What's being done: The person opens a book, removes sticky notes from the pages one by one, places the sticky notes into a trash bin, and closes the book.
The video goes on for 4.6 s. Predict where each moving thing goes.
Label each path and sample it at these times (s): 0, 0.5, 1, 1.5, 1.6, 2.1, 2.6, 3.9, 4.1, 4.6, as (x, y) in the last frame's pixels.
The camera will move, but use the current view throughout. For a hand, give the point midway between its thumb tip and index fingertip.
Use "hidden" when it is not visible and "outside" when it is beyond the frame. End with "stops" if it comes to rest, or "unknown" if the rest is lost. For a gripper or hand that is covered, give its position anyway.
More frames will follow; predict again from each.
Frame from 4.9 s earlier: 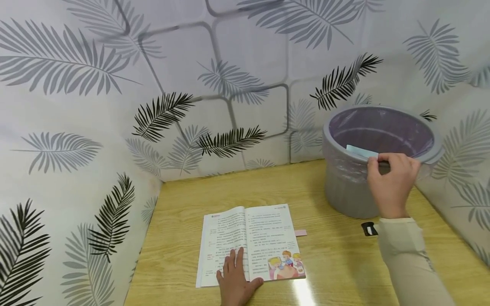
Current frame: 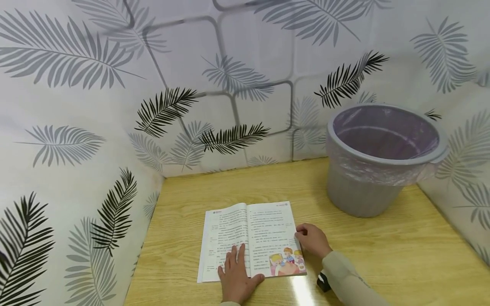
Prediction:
right hand: (294, 226) (293, 226) (289, 229) (280, 237) (279, 239) (270, 245) (262, 251) (270, 265) stops

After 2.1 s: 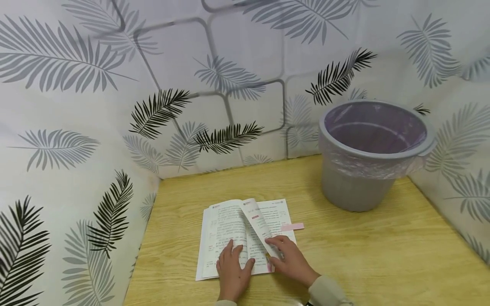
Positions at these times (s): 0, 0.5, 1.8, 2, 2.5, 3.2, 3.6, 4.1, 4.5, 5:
left hand: (249, 244) (252, 238) (230, 243) (230, 244) (233, 247) (245, 246) (248, 247) stops
right hand: (267, 241) (259, 248) (266, 261) (266, 262) (267, 265) (265, 262) stops

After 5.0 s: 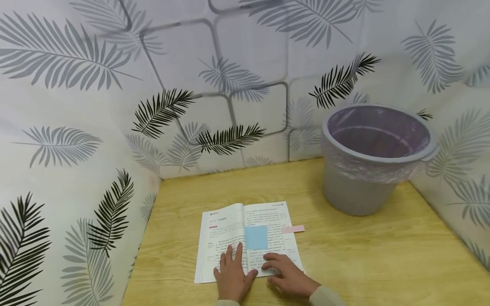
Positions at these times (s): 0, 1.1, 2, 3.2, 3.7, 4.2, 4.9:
right hand: (264, 264) (263, 244) (262, 229) stops

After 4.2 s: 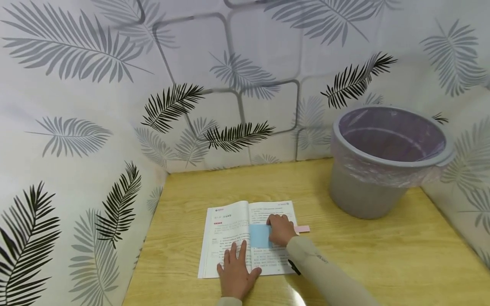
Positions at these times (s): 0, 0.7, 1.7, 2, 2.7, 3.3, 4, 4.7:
light blue sticky note: (260, 236) (260, 236) (261, 235) (261, 236) (265, 227) (274, 196) (305, 159) (384, 129)
right hand: (269, 225) (268, 226) (266, 221) (268, 221) (271, 215) (284, 189) (318, 157) (393, 130)

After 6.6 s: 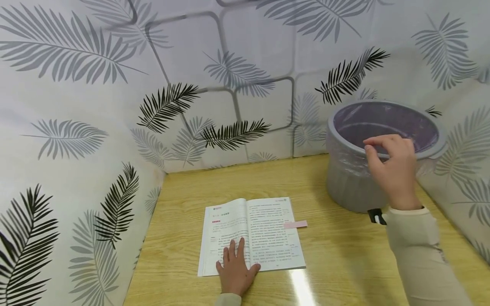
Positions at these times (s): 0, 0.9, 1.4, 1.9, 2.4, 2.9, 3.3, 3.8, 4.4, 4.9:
pink sticky note strip: (296, 224) (296, 224) (296, 224) (296, 224) (293, 223) (294, 223) (294, 223) (295, 223) (298, 219) (297, 196)
right hand: (358, 145) (305, 179) (292, 204) (297, 211) (300, 216) (301, 218) (302, 219) (302, 219) (303, 216) (306, 195)

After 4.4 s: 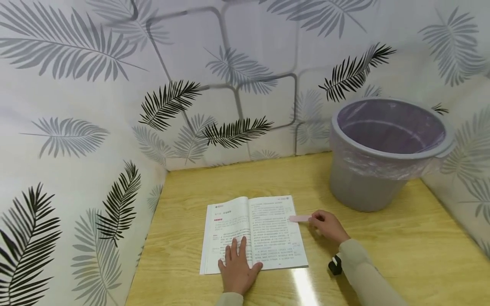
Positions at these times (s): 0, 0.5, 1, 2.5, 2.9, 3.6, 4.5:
pink sticky note strip: (301, 218) (301, 195) (316, 179) (391, 149) (394, 152) hidden hidden
right hand: (306, 214) (308, 194) (327, 178) (395, 152) (393, 153) (384, 156) (268, 239)

